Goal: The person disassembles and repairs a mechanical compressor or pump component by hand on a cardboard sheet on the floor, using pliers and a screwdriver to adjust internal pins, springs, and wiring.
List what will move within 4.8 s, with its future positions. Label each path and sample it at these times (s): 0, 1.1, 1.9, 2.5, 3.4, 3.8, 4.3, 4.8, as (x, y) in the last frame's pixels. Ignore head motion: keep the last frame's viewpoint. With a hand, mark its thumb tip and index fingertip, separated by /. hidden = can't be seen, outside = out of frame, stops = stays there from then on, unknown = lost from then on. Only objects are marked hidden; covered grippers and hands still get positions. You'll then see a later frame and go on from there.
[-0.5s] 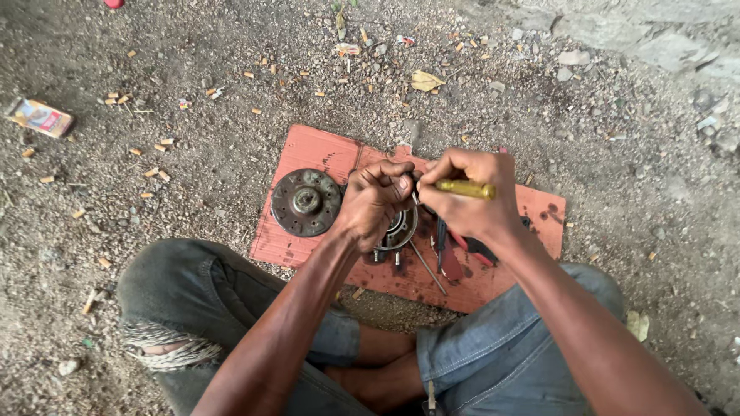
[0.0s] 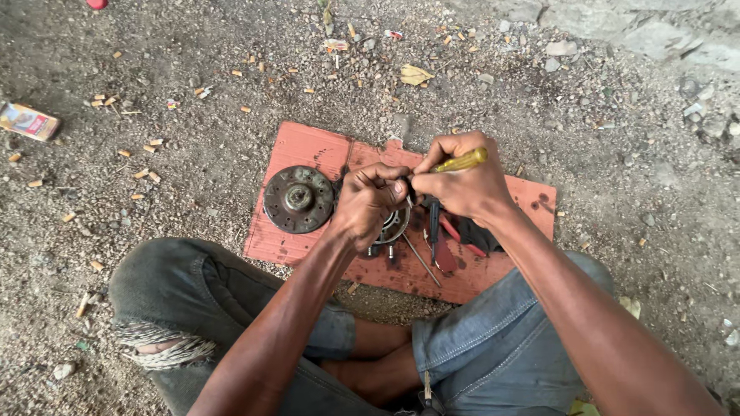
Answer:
yellow-handled screwdriver: (456, 163) (462, 199) (470, 189) (472, 188) (462, 196) (466, 199) (461, 204) (469, 199)
right hand: (418, 178)/(423, 177) (425, 195)/(432, 195) (428, 189)/(437, 191) (427, 197)/(436, 196) (421, 193)/(425, 197) (424, 197)/(430, 204) (429, 198)/(425, 199) (434, 197)/(435, 204)

